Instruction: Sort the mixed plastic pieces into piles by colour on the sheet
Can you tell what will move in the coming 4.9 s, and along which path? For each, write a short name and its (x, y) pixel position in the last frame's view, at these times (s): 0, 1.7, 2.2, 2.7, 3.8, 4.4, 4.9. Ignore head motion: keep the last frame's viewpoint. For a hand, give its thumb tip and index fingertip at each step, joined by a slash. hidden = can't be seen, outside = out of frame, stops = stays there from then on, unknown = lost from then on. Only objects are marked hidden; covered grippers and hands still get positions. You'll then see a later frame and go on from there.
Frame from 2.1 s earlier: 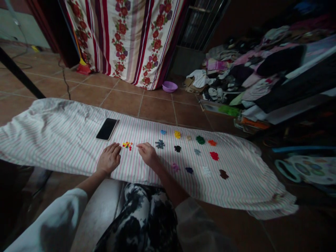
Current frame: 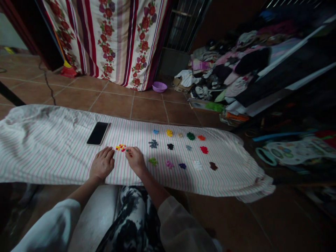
small orange plastic piece: (126, 150) (197, 140) (196, 139) (196, 139) hidden hidden hidden
right hand: (127, 152)/(124, 150) (194, 139)/(195, 139) unknown

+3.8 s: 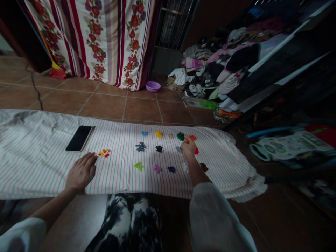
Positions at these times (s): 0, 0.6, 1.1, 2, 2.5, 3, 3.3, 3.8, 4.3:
small orange plastic piece: hidden hidden hidden (111, 149) (114, 147) (117, 144) (120, 145) (130, 146) (159, 149)
right hand: (185, 142)/(183, 137) (156, 141)/(151, 138) (115, 154)/(108, 151) (112, 150)/(110, 149) (113, 150)/(112, 147) (116, 148)/(114, 146) (120, 148)/(118, 146) (130, 149)/(129, 146) (162, 153)/(159, 149)

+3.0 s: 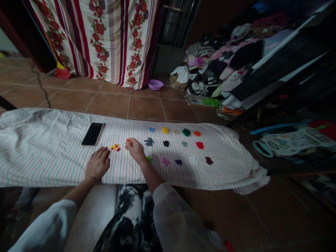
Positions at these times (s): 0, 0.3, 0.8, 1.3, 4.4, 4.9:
small orange plastic piece: (127, 140) (130, 141) (139, 142) (166, 144) (204, 137) hidden
right hand: (126, 143)/(124, 141) (130, 143)/(128, 142) (140, 144)/(138, 141) (169, 147)/(167, 144) (203, 138)/(202, 137) unknown

